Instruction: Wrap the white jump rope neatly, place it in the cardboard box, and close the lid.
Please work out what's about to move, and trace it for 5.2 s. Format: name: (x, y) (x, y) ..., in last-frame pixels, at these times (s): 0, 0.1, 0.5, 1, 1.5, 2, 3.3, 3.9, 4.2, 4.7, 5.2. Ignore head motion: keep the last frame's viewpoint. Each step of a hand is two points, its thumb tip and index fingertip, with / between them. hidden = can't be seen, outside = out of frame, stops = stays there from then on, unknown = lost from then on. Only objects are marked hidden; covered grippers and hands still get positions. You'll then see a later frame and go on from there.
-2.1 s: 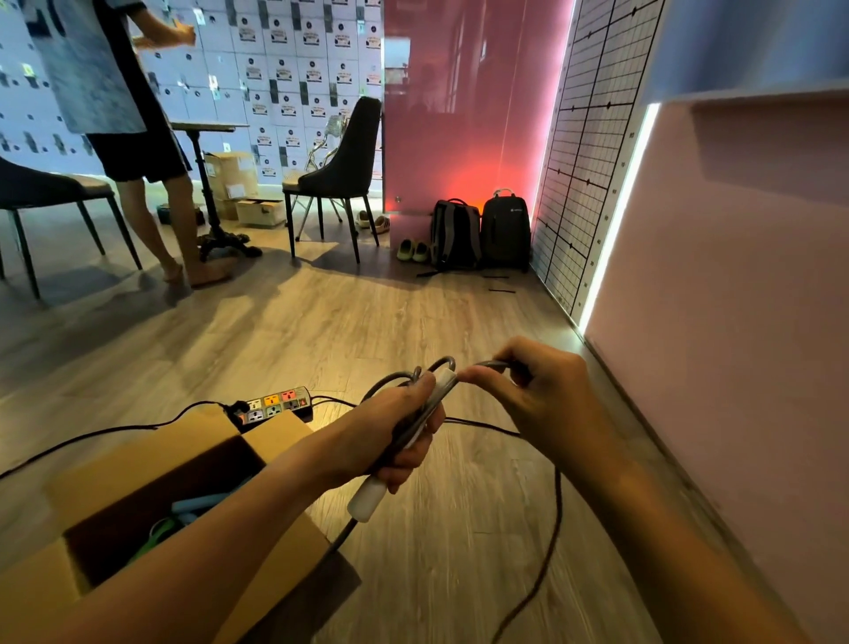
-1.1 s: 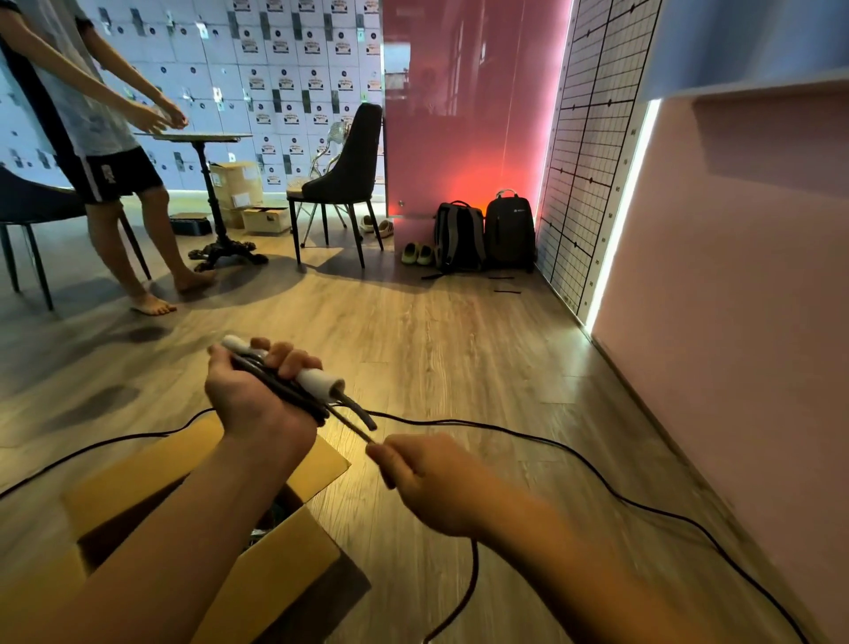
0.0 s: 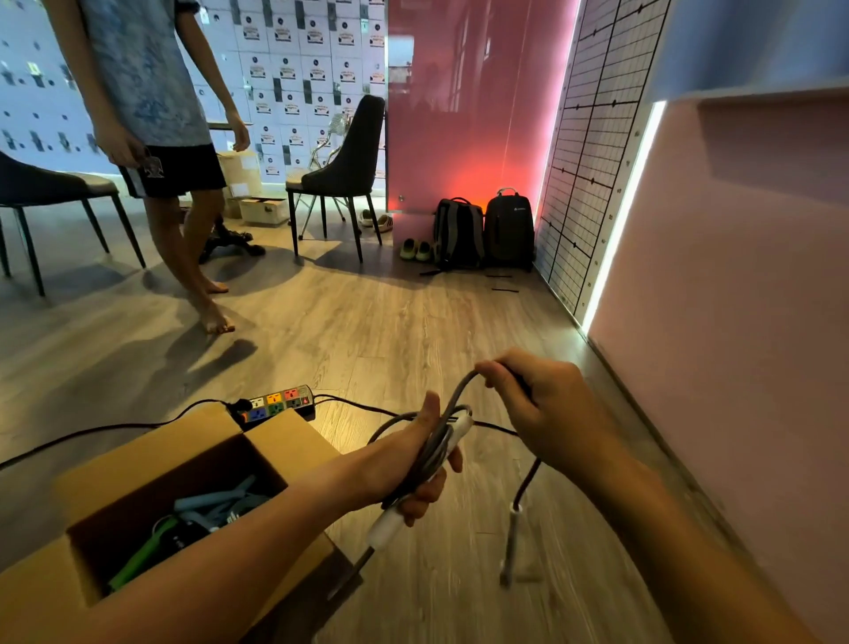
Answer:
white-handled jump rope with grey cord: (427, 454) (445, 444) (430, 396) (275, 377) (233, 364) (405, 432) (446, 461) (423, 440) (403, 459) (213, 497) (225, 529)
left hand: (439, 395)/(456, 471) (445, 376)/(471, 458) (376, 310)/(428, 368) (211, 340)/(264, 341) (305, 320)/(335, 357) (415, 362)/(436, 434) (452, 411)/(438, 443) (429, 390)/(423, 418) (417, 413)/(418, 429) (294, 454)/(296, 461) (256, 545)/(258, 549)
right hand: (486, 365)/(474, 370) (503, 363)/(498, 373) (505, 353)/(507, 398) (365, 465)/(375, 483) (374, 443)/(385, 461) (446, 373)/(446, 399) (446, 356)/(434, 394) (446, 383)/(431, 360) (440, 404)/(426, 373) (302, 446)/(293, 417) (251, 527)/(237, 509)

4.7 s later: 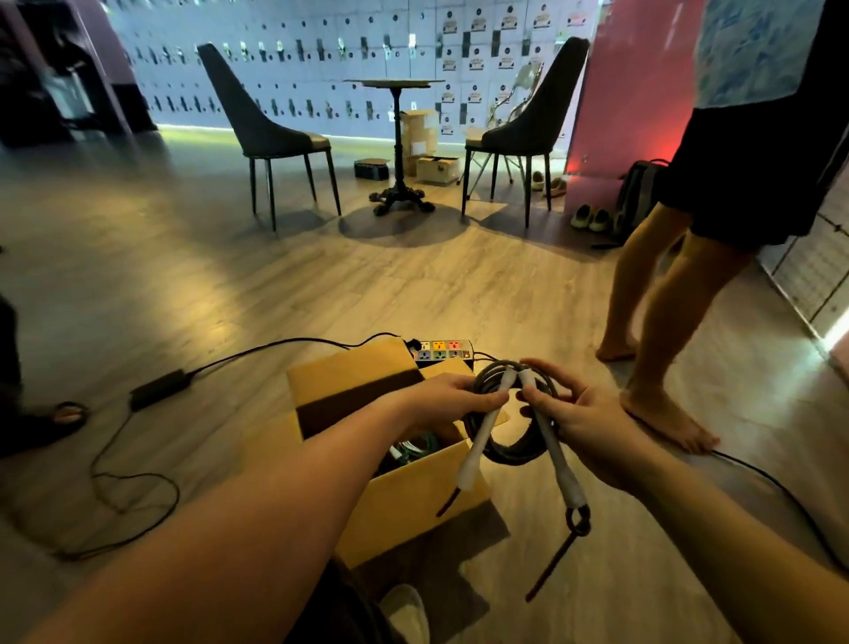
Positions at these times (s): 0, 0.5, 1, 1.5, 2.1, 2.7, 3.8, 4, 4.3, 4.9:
white-handled jump rope with grey cord: (511, 416) (438, 468) (495, 486) (476, 412) (443, 476) (438, 477) (460, 444) stops
left hand: (506, 398)/(497, 405) (434, 468)/(431, 472) (494, 489)/(493, 489) (466, 413)/(472, 405) (430, 470)/(422, 451) (427, 469)/(412, 468) (353, 430)/(339, 411) (411, 421)/(401, 404) (405, 462)/(412, 455) (369, 521)/(397, 494)
right hand: (521, 393)/(511, 363) (434, 452)/(423, 433) (500, 469)/(479, 456) (489, 405)/(477, 387) (442, 458)/(443, 447) (453, 466)/(455, 462) (560, 423)/(567, 399) (523, 411)/(526, 389) (504, 448)/(502, 437) (557, 518)/(525, 473)

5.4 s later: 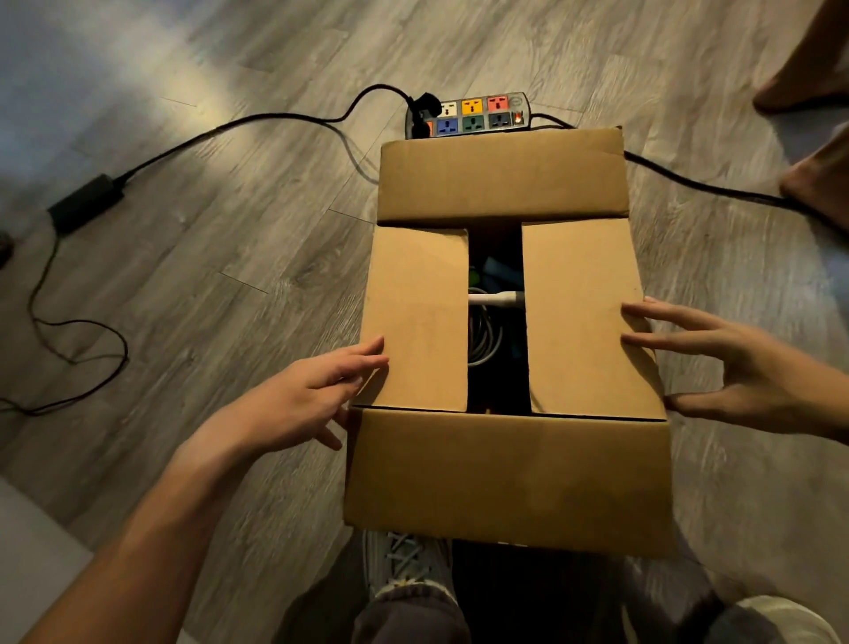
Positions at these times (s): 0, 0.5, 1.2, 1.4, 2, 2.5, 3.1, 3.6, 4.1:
brown cardboard box: (501, 332) (501, 332) (499, 306) (498, 305) (495, 307) (511, 315) (516, 319) (511, 322) (521, 331)
left hand: (359, 376)/(392, 350) (323, 318)/(377, 349) (313, 301)/(356, 334) (358, 337)/(353, 319) (424, 305)/(389, 260) (394, 136)/(427, 169) (454, 333)/(433, 282) (461, 341)/(434, 286) (448, 375)/(434, 325)
right hand: (666, 407)/(621, 327) (693, 396)/(626, 338) (647, 365)/(627, 328) (639, 367)/(626, 300) (571, 380)/(597, 293) (580, 357)/(619, 281) (566, 351)/(615, 256) (568, 344)/(604, 272) (627, 411)/(635, 327)

